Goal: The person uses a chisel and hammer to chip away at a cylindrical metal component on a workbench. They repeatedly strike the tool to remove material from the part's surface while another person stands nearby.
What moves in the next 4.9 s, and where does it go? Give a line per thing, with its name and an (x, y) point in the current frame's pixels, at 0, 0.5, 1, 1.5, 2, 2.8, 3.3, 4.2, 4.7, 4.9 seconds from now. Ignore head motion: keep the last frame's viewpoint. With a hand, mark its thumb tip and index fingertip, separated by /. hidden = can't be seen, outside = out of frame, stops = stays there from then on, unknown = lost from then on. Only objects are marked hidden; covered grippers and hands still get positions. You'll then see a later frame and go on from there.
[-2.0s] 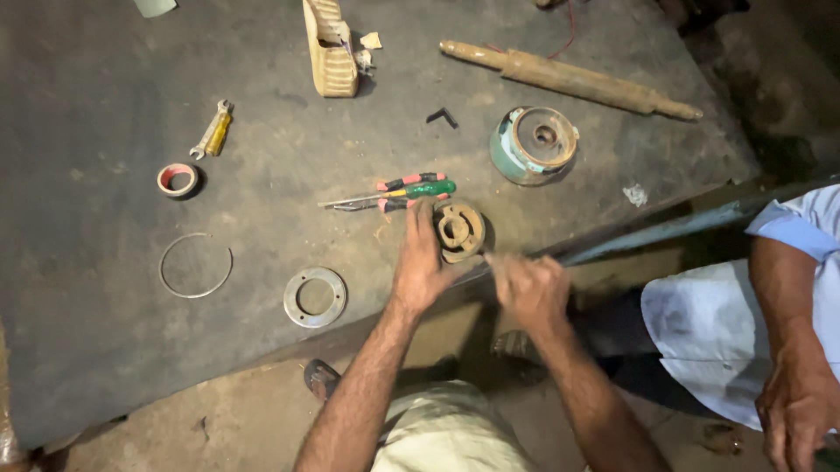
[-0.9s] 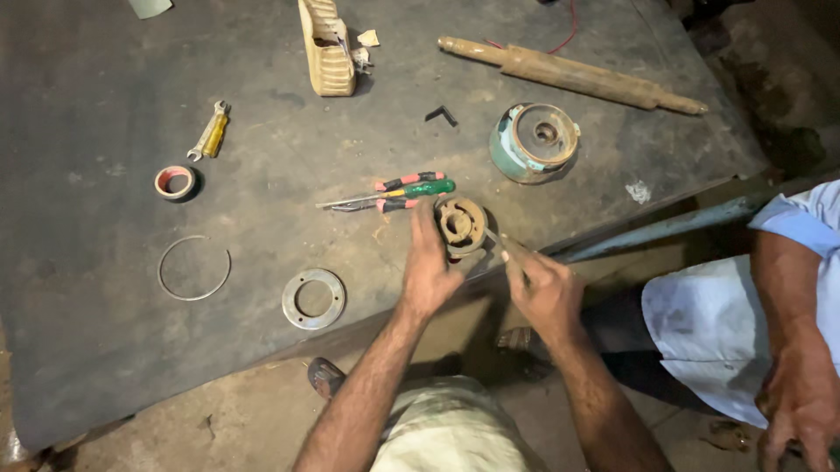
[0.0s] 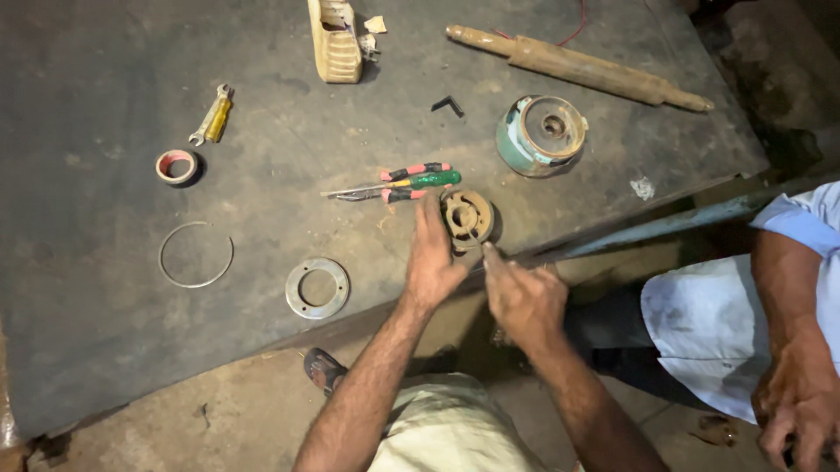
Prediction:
flat metal chisel blade: (487, 253) (497, 253) (505, 252) (506, 242) (500, 252) (521, 249) (502, 253) (508, 254) (508, 251) (493, 258)
right hand: (492, 266)/(489, 241) (494, 262)/(493, 241) (504, 263)/(501, 240) (504, 261)/(505, 239) (496, 263)/(493, 243) (518, 254)/(523, 232) (506, 263)/(510, 252) (508, 265)/(508, 249) (508, 264)/(511, 252) (500, 270)/(505, 254)

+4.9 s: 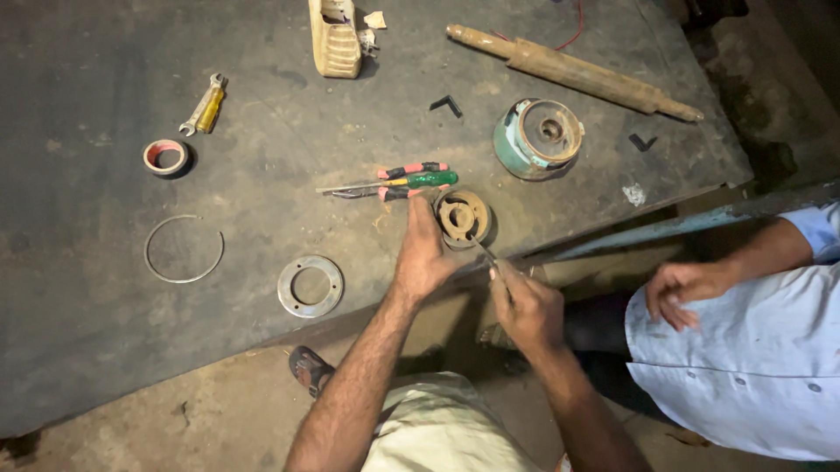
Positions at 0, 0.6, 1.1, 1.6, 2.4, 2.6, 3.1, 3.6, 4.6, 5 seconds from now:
flat metal chisel blade: (491, 260) (504, 249) (493, 261) (490, 255) (501, 257) (512, 252) (487, 251) (494, 248) (490, 226) (479, 227)
right hand: (497, 272)/(502, 256) (504, 270)/(507, 258) (498, 273)/(499, 250) (495, 270)/(495, 247) (496, 262)/(499, 236) (507, 262)/(512, 234) (493, 275)/(513, 268) (493, 261)/(496, 253) (496, 244)/(498, 220) (486, 244)/(488, 224)

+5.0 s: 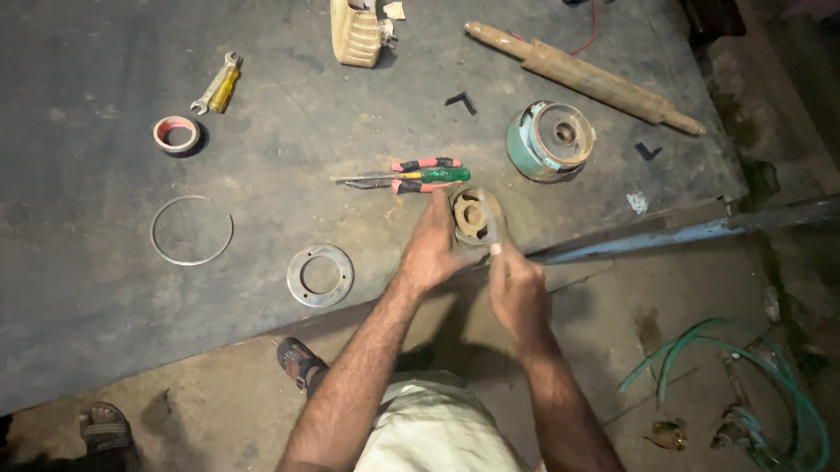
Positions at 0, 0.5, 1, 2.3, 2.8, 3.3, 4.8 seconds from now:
flat metal chisel blade: (492, 228) (497, 237) (500, 239) (499, 233) (500, 240) (498, 225) (531, 240)
right hand: (499, 245)/(501, 226) (496, 249)/(495, 240) (500, 249)/(502, 228) (518, 256)/(509, 231) (518, 259)/(511, 243) (523, 246)/(517, 223) (551, 268)/(541, 267)

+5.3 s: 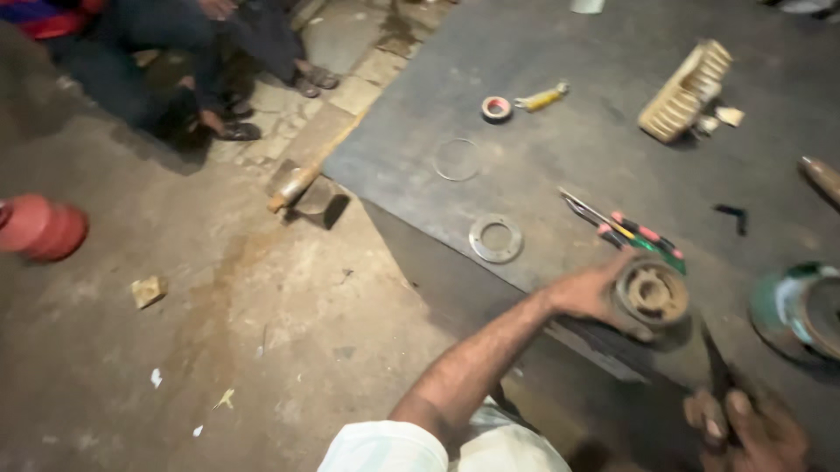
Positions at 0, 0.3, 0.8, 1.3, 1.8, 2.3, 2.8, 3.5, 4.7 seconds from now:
rusty cylindrical metal component: (651, 300) (653, 285) (662, 284) (672, 302) (654, 283) (662, 284) (664, 278) (671, 271) (663, 288)
flat metal chisel blade: (717, 367) (746, 368) (751, 364) (756, 361) (720, 272) (700, 309) (696, 312) (691, 298) (680, 321)
left hand: (636, 335)/(659, 259) (643, 327)/(662, 254) (663, 323)/(671, 248) (707, 351)/(691, 240) (668, 267)/(665, 247) (668, 268)/(663, 220) (668, 267)/(666, 218) (671, 253)/(666, 231) (665, 268)/(660, 252)
right hand: (748, 373)/(734, 345) (681, 327)/(703, 268) (700, 295)/(704, 237) (758, 374)/(760, 338) (718, 290)/(733, 267) (693, 321)/(707, 298) (686, 320)/(703, 286) (679, 297)/(696, 268) (672, 323)/(698, 289)

